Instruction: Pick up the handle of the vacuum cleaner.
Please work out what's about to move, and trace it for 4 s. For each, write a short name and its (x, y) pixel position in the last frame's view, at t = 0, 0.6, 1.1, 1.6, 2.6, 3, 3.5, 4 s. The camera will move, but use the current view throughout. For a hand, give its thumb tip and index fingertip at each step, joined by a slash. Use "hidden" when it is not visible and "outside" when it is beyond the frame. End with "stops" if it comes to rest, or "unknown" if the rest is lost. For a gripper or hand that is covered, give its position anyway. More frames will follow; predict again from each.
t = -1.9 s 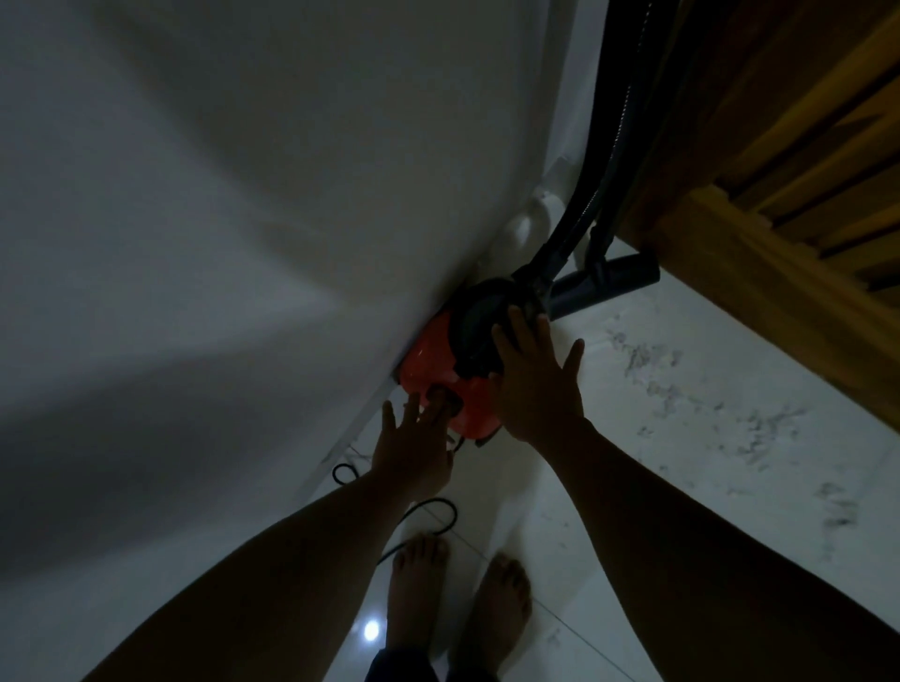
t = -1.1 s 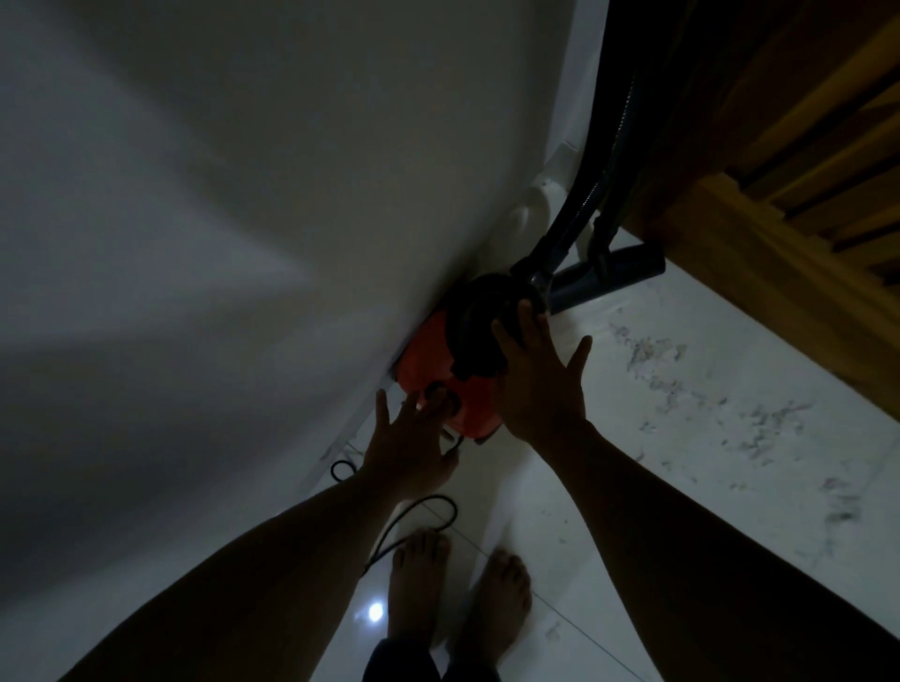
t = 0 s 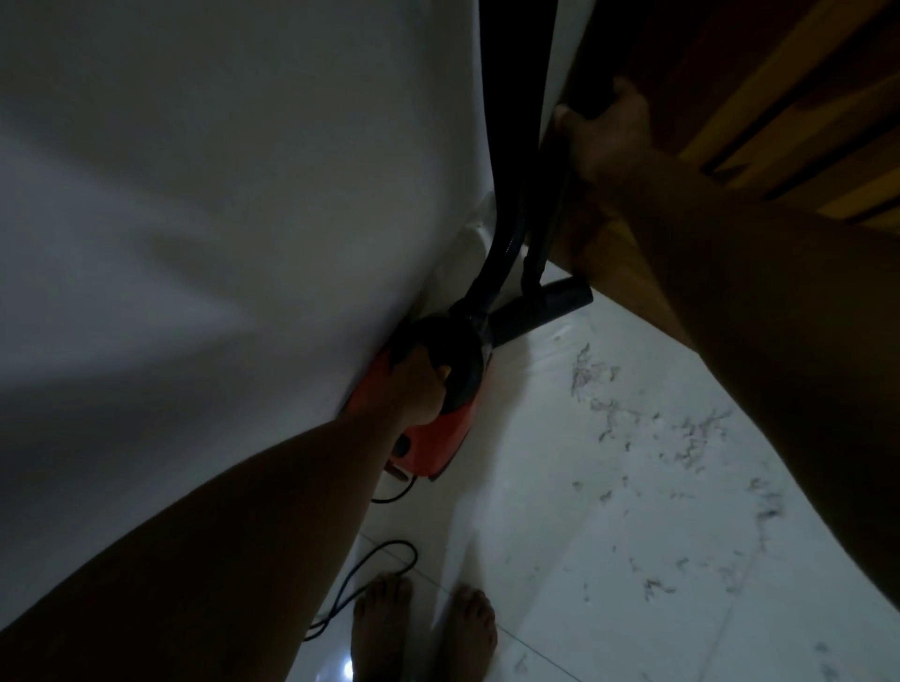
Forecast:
red and black vacuum canister: (426, 387) (410, 441) (342, 614) outside outside outside outside outside
black vacuum wand with hose and floor nozzle: (574, 134) (643, 124) (682, 220) outside outside outside outside outside
left hand: (443, 364)/(420, 361) (437, 403)/(411, 383) (376, 561)/(356, 503) outside outside outside outside outside
right hand: (560, 111)/(605, 80) (613, 136)/(663, 104) (642, 275)/(693, 243) outside outside outside outside outside

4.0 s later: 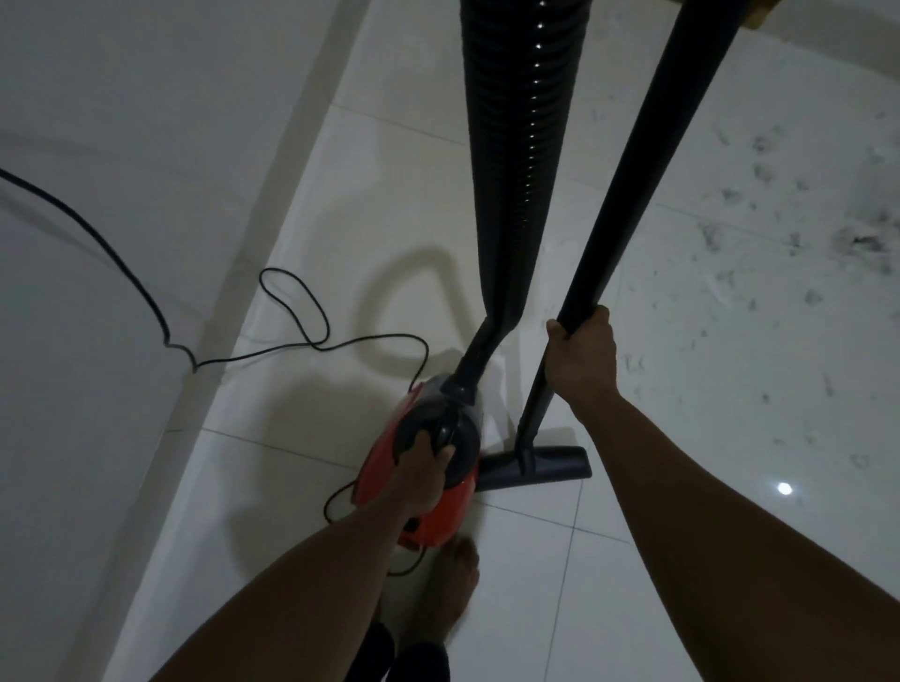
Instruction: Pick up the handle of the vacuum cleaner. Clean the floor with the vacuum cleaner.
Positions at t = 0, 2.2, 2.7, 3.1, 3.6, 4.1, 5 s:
red and black vacuum canister: (425, 458) (318, 537) stops

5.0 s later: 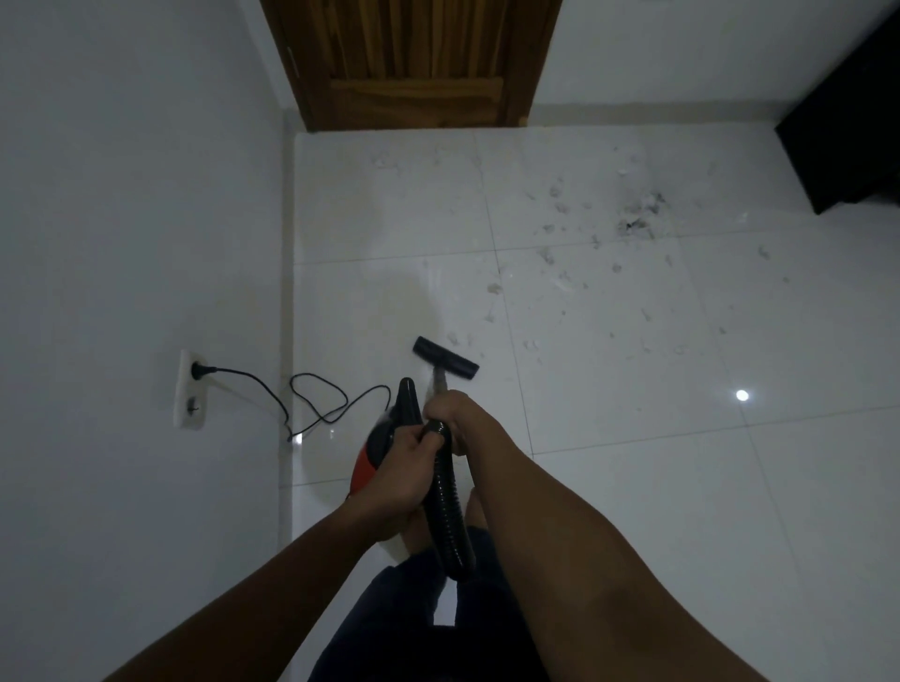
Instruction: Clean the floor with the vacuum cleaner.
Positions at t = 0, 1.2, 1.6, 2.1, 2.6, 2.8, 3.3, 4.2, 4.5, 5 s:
black vacuum wand with hose and floor nozzle: (439, 399) (498, 285) (476, 249) (416, 173) (384, 148) (377, 130) (368, 79) (361, 41) stops
left hand: (438, 428)/(446, 434) (502, 294)/(519, 311) (480, 242)/(501, 277) (421, 170)/(446, 203) (376, 135)/(402, 169) (368, 113)/(392, 150) (363, 59)/(387, 101) (354, 23)/(372, 60) (357, 32)/(370, 59) (359, 32)/(369, 54)
right hand: (429, 420)/(429, 426) (480, 298)/(482, 300) (461, 256)/(457, 267) (413, 194)/(408, 198) (382, 171)/(378, 179) (377, 154)/(371, 160) (368, 105)/(363, 110) (354, 58)/(352, 77) (356, 53)/(356, 70) (362, 58)/(362, 68)

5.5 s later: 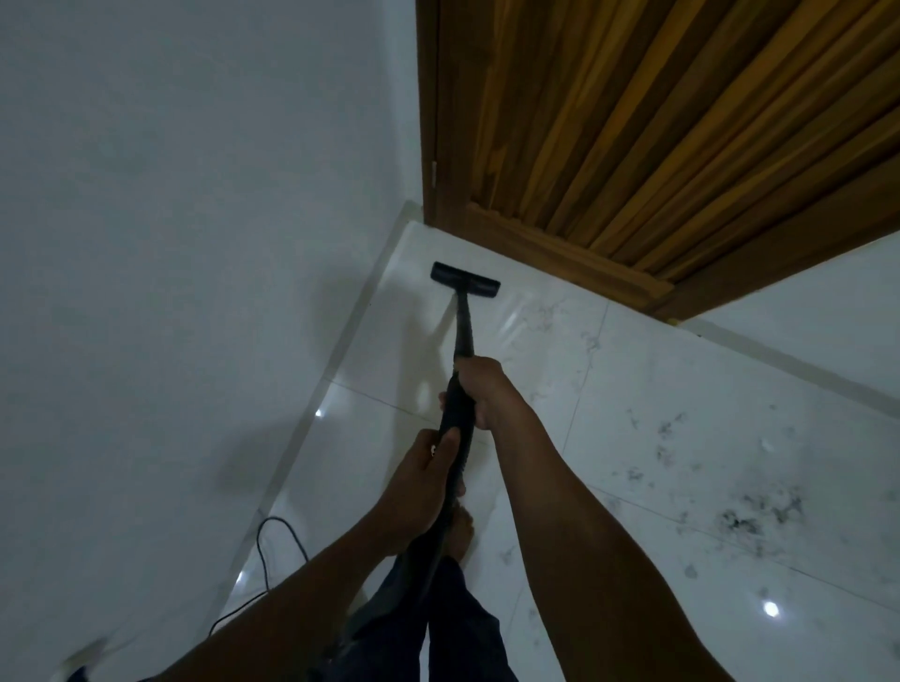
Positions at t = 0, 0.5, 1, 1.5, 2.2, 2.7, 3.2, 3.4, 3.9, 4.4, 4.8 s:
black vacuum wand with hose and floor nozzle: (463, 370) (417, 339) (388, 306) (414, 336) (468, 362) (463, 375) (470, 473) (493, 485) (541, 469) (540, 445) (548, 411)
left hand: (456, 430)/(458, 454) (409, 379)/(420, 415) (368, 341)/(382, 370) (382, 385)/(396, 410) (452, 405)/(453, 438) (428, 423)/(439, 452) (433, 531)/(444, 569) (467, 548)/(473, 588) (521, 527)/(526, 572) (518, 498)/(522, 539) (531, 459)/(533, 503)
right hand: (456, 368)/(453, 371) (417, 338)/(418, 342) (387, 308)/(388, 317) (411, 336)/(409, 337) (465, 359)/(464, 360) (456, 368)/(452, 370) (462, 446)/(451, 431) (486, 460)/(477, 445) (521, 447)/(510, 453) (529, 437)/(521, 432) (537, 407)/(533, 404)

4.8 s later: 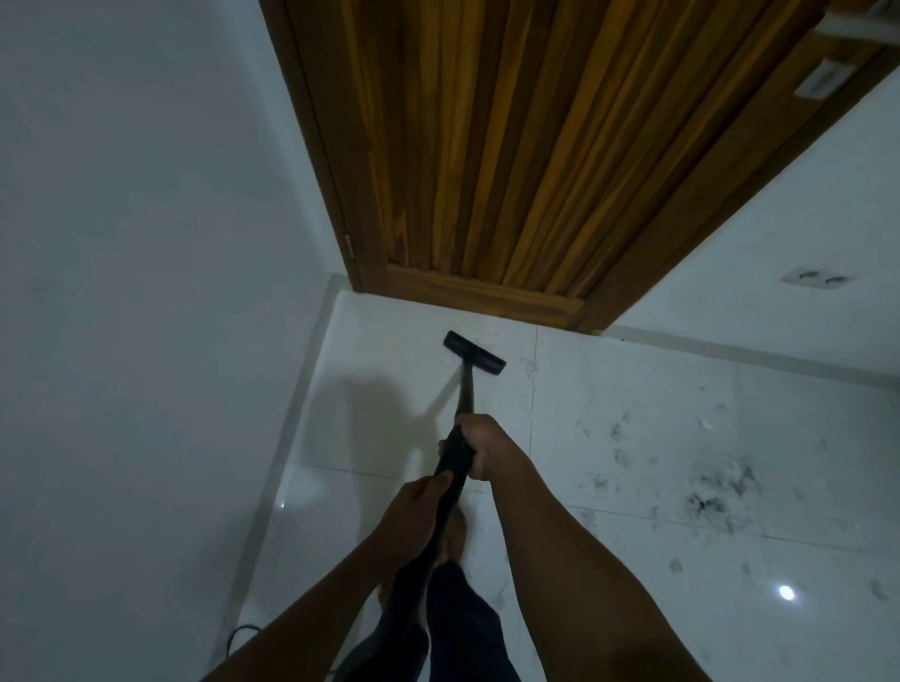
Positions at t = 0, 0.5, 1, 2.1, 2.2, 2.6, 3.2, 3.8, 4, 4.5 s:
black vacuum wand with hose and floor nozzle: (463, 426) (478, 377) (480, 380) (426, 590) (438, 599) (478, 653) (516, 550) (526, 442) (524, 421) (546, 399)
left hand: (448, 471)/(459, 511) (463, 422)/(472, 452) (468, 424)/(481, 459) (393, 634)/outside (408, 652)/outside outside (486, 611)/(494, 650) (505, 485)/(507, 515) (504, 466)/(504, 497) (542, 446)/(543, 471)
right hand: (457, 426)/(457, 426) (471, 381)/(472, 385) (472, 383)/(475, 385) (423, 554)/(417, 551) (437, 557)/(423, 569) (459, 620)/(451, 619) (500, 529)/(491, 526) (514, 438)/(514, 438) (512, 418)/(513, 420) (536, 404)/(539, 408)

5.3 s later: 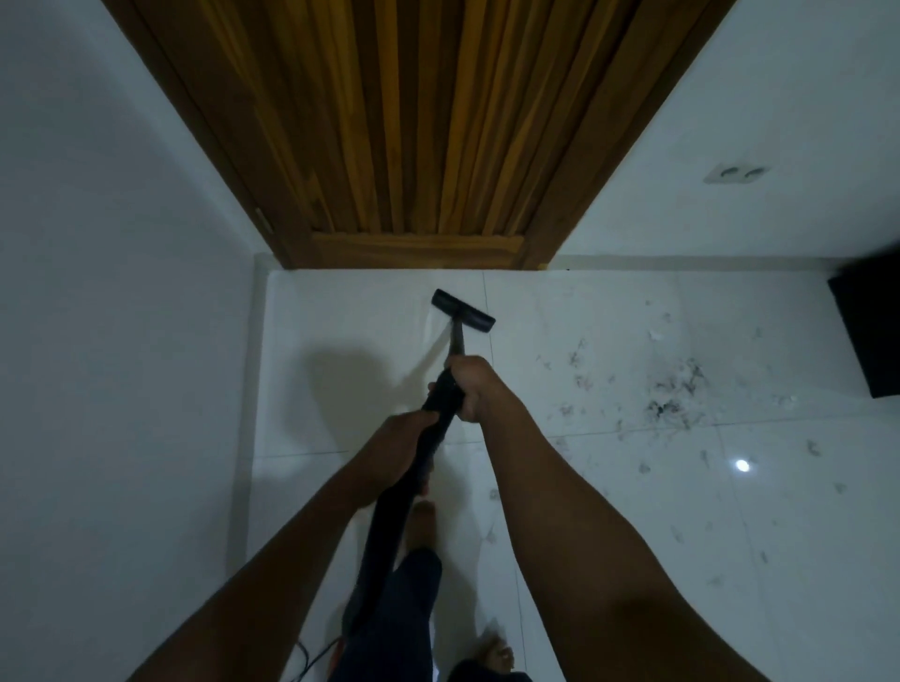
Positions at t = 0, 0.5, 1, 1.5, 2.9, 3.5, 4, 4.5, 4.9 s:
black vacuum wand with hose and floor nozzle: (454, 371) (485, 615) outside outside outside (512, 664) outside outside outside
left hand: (433, 411)/(442, 445) outside outside outside outside outside outside outside outside
right hand: (443, 368)/(440, 368) (459, 566)/(455, 575) outside outside outside (480, 618)/(479, 639) outside outside outside

